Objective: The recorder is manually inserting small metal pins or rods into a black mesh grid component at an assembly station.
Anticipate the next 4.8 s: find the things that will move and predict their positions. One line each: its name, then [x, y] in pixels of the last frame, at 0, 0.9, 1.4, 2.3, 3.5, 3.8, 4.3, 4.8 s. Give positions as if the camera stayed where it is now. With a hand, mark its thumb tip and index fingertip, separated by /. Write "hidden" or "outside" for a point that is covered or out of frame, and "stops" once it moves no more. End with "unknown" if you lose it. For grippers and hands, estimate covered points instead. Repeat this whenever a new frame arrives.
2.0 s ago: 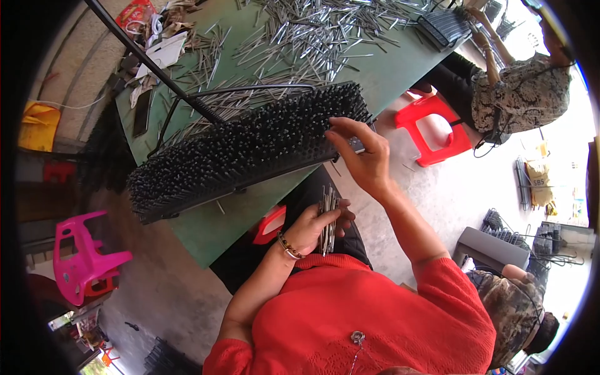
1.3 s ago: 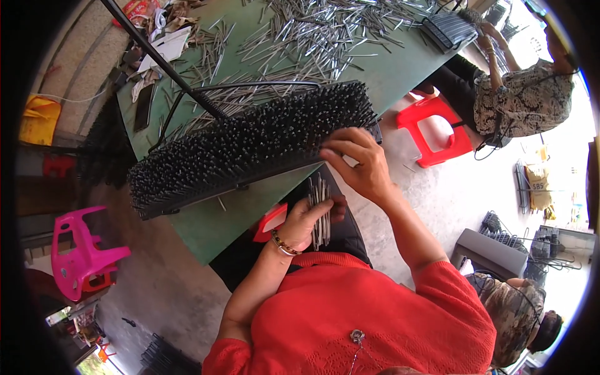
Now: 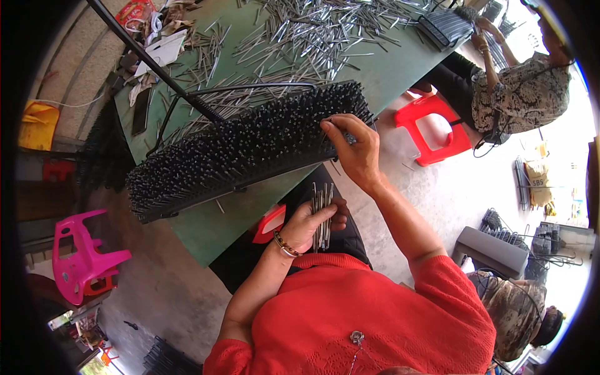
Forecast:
bundle of metal pins: [322, 217] [321, 216] [319, 215] [324, 220] [324, 220] [323, 218] [330, 222] [312, 235]
left hand: [333, 207]/[343, 204] [332, 207]/[343, 205] [330, 204]/[340, 197] [334, 210]/[345, 204] [336, 210]/[347, 205] [337, 206]/[349, 199] [342, 216]/[351, 210] [320, 237]/[329, 233]
right hand: [326, 130]/[329, 124] [320, 148]/[316, 135] [326, 184]/[326, 180] [341, 127]/[343, 116] [331, 146]/[324, 133] [329, 188]/[330, 186] [368, 121]/[367, 114] [357, 124]/[360, 117]

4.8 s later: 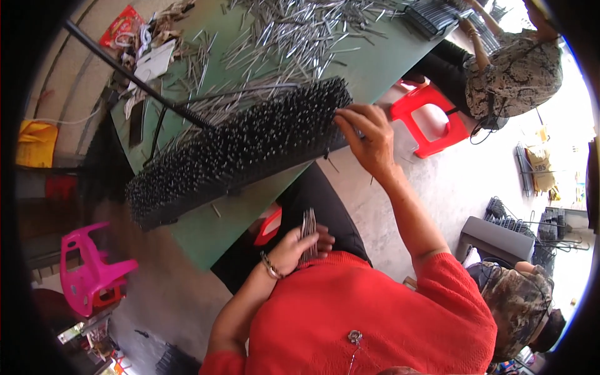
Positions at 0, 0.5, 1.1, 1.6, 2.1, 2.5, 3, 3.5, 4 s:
bundle of metal pins: [308, 234] [315, 208] [322, 201] [323, 195] [327, 199] [330, 200] [330, 201] [330, 197] [327, 190]
left hand: [317, 236]/[325, 232] [322, 205]/[333, 200] [330, 197]/[342, 192] [333, 186]/[346, 182] [333, 194]/[344, 189] [338, 196]/[348, 187] [339, 197]/[349, 189] [338, 193]/[348, 183] [336, 183]/[350, 179]
right hand: [344, 121]/[346, 113] [339, 125]/[345, 119] [338, 132]/[344, 120] [356, 135]/[353, 134] [356, 110]/[356, 102] [358, 113]/[358, 103] [352, 121]/[348, 109] [348, 134]/[346, 123] [365, 134]/[361, 132]

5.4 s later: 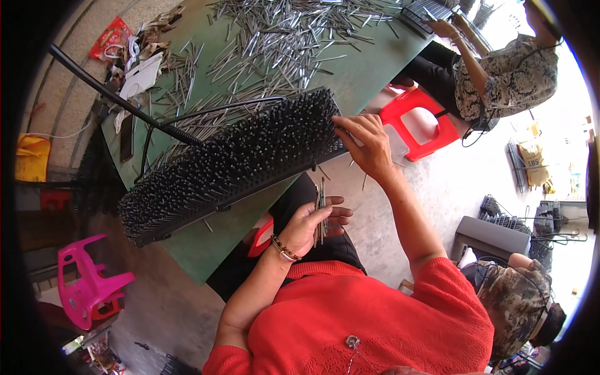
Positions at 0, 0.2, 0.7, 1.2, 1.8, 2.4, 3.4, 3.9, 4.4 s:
bundle of metal pins: [321, 212] [322, 214] [322, 214] [320, 217] [319, 216] [318, 220] [317, 202] [308, 177] [320, 187]
right hand: [341, 133]/[339, 117] [343, 137]/[339, 124] [326, 179]/[326, 179] [371, 115]/[371, 109] [354, 128]/[356, 118] [359, 130]/[362, 118] [325, 180]/[322, 183] [339, 131]/[336, 130] [321, 140]/[319, 131]

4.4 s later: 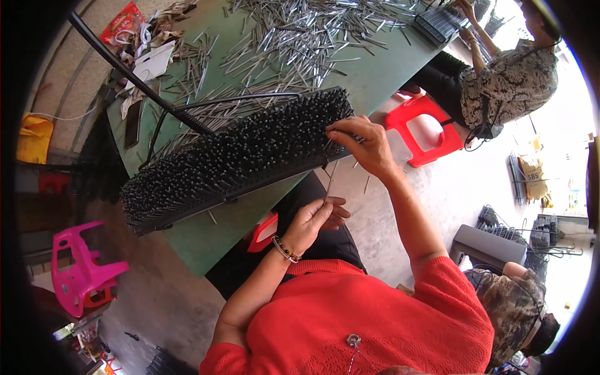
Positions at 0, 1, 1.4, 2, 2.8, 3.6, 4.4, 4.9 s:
bundle of metal pins: [330, 185] [319, 183] [320, 178] [326, 177] [328, 175] [334, 184] hidden hidden
left hand: [329, 204]/[343, 203] [317, 196]/[326, 191] [317, 190]/[325, 185] [320, 189]/[324, 183] [321, 193]/[325, 186] [334, 201]/[338, 192] [217, 240]/[219, 235] [192, 237]/[194, 233]
right hand: [335, 138]/[333, 128] [336, 151]/[333, 141] [335, 149]/[331, 142] [331, 147]/[332, 143] [333, 136]/[333, 132] [341, 168]/[340, 161] [341, 140]/[339, 124] [329, 72]/[322, 69]

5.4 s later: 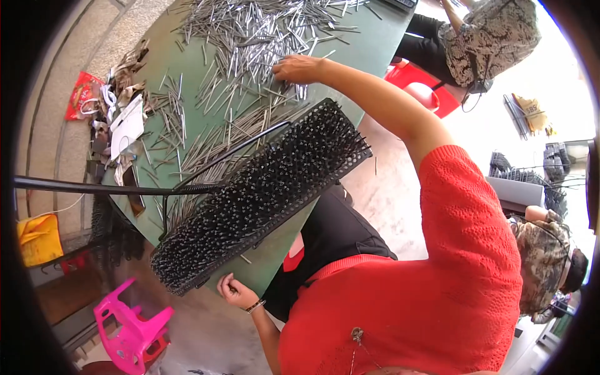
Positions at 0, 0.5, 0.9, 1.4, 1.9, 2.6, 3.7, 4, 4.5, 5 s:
small bunch of metal pins: [277, 75] [288, 36] [332, 211] [350, 205] [356, 154] [351, 163] [348, 159] [350, 159] [356, 153] hidden
left hand: [230, 281]/[231, 277] [232, 281]/[234, 276] [326, 237]/[304, 213] [347, 212]/[353, 205] [354, 216]/[350, 202] [342, 229]/[341, 218] [343, 231]/[342, 221] stops
right hand: [285, 81]/[282, 81] [288, 39]/[287, 35] [331, 189]/[326, 182] [356, 198]/[354, 197] [368, 149]/[368, 139] [365, 159]/[361, 152] [360, 159]/[358, 149] [360, 161]/[358, 152] [364, 156]/[365, 149] [364, 145]/[369, 119]

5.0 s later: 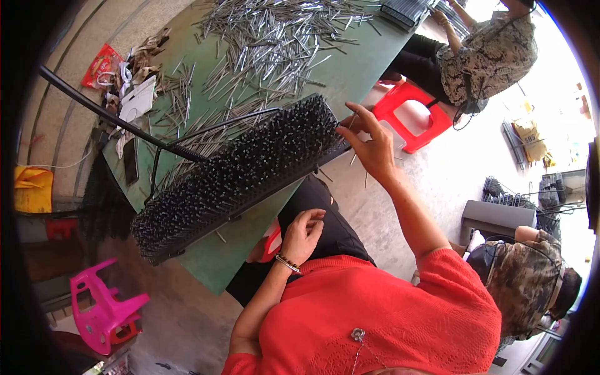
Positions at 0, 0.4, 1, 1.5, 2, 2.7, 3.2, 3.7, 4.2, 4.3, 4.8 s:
black mesh rack with hooked handle: [239, 179] [239, 179] [239, 179] [239, 179] [239, 179] [239, 179] [239, 179] [240, 189] [263, 159] [275, 148] [254, 121]
single metal pin: [315, 83] [315, 83] [315, 83] [320, 81] [371, 123] [339, 139] hidden hidden hidden hidden hidden
left hand: [321, 222]/[322, 213] [304, 221]/[306, 212] [258, 225]/[262, 223] [257, 225]/[262, 224] [257, 223]/[261, 222] [251, 237]/[255, 236] [225, 254]/[227, 252] [233, 254]/[231, 254] [233, 323]/[229, 319] [254, 342]/[253, 338] [297, 363]/[296, 359]
right hand: [344, 131]/[350, 107] [337, 135]/[344, 111] [351, 99]/[349, 91] [336, 83]/[338, 81] [380, 110]/[379, 104] [350, 142]/[346, 132] [256, 105]/[248, 65] [154, 114]/[168, 137] [196, 89]/[205, 104] [226, 73]/[230, 87] [178, 129]/[183, 129]

